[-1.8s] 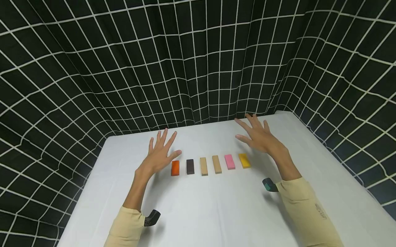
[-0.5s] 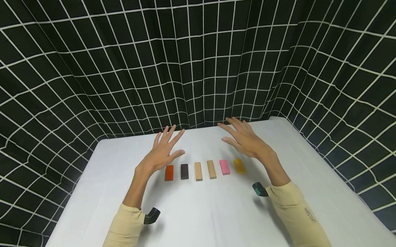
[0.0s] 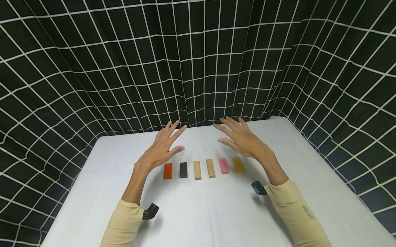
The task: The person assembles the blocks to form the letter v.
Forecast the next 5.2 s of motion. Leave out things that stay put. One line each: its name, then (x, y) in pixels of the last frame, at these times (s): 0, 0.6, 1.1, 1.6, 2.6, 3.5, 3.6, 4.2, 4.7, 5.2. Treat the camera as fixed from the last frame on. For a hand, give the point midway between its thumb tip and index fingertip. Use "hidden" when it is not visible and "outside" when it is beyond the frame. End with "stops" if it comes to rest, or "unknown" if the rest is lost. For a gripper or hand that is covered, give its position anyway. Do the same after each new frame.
left hand: (189, 137) (200, 153) (197, 173) (197, 179) (201, 180) stops
right hand: (221, 133) (226, 144) (222, 160) (222, 171) (221, 179) (221, 178) (219, 178) (219, 178) (218, 177) (219, 181)

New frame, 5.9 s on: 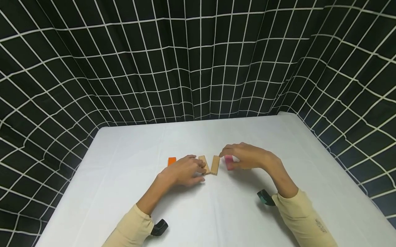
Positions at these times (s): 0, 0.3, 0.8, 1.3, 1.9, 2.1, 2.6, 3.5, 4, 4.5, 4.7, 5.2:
pink block: (229, 163) (229, 163) (229, 164) (230, 164) (230, 164) (230, 164) (230, 164) (234, 154) (227, 148) (219, 149) stops
right hand: (229, 163) (236, 160) (234, 164) (234, 166) (233, 166) (233, 166) (233, 167) (237, 155) (229, 148) (221, 152) stops

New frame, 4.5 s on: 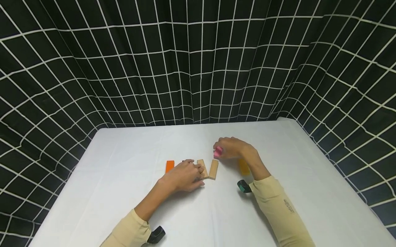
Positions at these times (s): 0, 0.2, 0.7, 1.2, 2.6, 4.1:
right hand: (220, 156) (220, 156) (222, 155) (221, 157) (230, 155) (247, 170)

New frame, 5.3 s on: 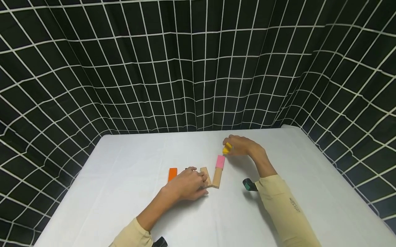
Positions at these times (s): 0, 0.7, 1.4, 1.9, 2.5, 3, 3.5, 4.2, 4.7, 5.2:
left hand: (208, 191) (208, 191) (207, 191) (208, 190) (207, 190) (207, 189) (207, 189) (189, 173) (193, 175) (194, 178)
right hand: (230, 151) (229, 152) (227, 152) (227, 153) (228, 151) (230, 159) stops

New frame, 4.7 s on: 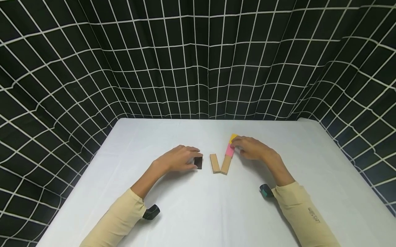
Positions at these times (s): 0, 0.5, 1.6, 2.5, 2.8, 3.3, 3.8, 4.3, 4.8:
dark brown block: (198, 163) (198, 163) (212, 144) (212, 149) stops
left hand: (204, 162) (204, 165) (219, 145) (218, 147) (218, 149) (218, 148) (216, 145) (197, 159) (189, 166)

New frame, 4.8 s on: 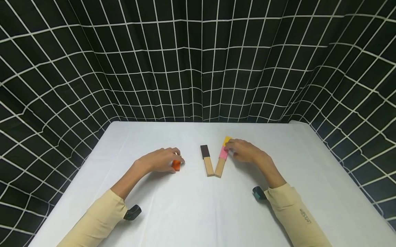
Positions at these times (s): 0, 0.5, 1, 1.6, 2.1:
orange block: (176, 165) (184, 149) (200, 138) (202, 140) (203, 140)
left hand: (182, 169) (191, 152) (206, 139) (209, 139) (209, 140)

